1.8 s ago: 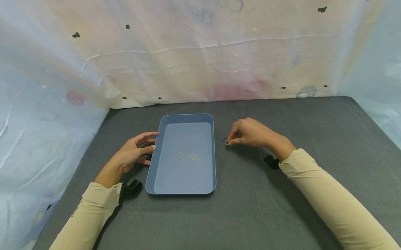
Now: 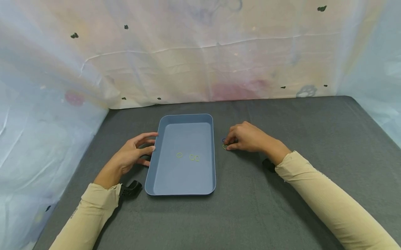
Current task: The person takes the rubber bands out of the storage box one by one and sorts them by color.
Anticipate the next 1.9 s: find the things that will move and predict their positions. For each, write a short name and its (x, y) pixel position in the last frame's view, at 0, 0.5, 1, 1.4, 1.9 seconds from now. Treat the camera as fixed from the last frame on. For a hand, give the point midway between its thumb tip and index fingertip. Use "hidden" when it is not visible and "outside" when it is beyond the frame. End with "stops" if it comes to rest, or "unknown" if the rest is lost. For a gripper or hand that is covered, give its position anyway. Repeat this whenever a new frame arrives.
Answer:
right hand: (224, 148) (222, 148) (218, 146) (210, 147) (199, 152)

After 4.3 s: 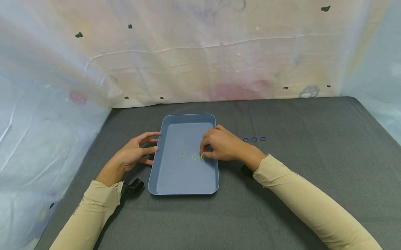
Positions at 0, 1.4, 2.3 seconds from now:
yellow rubber band: (202, 158) (211, 148) (229, 143)
right hand: (200, 157) (213, 149) (231, 144)

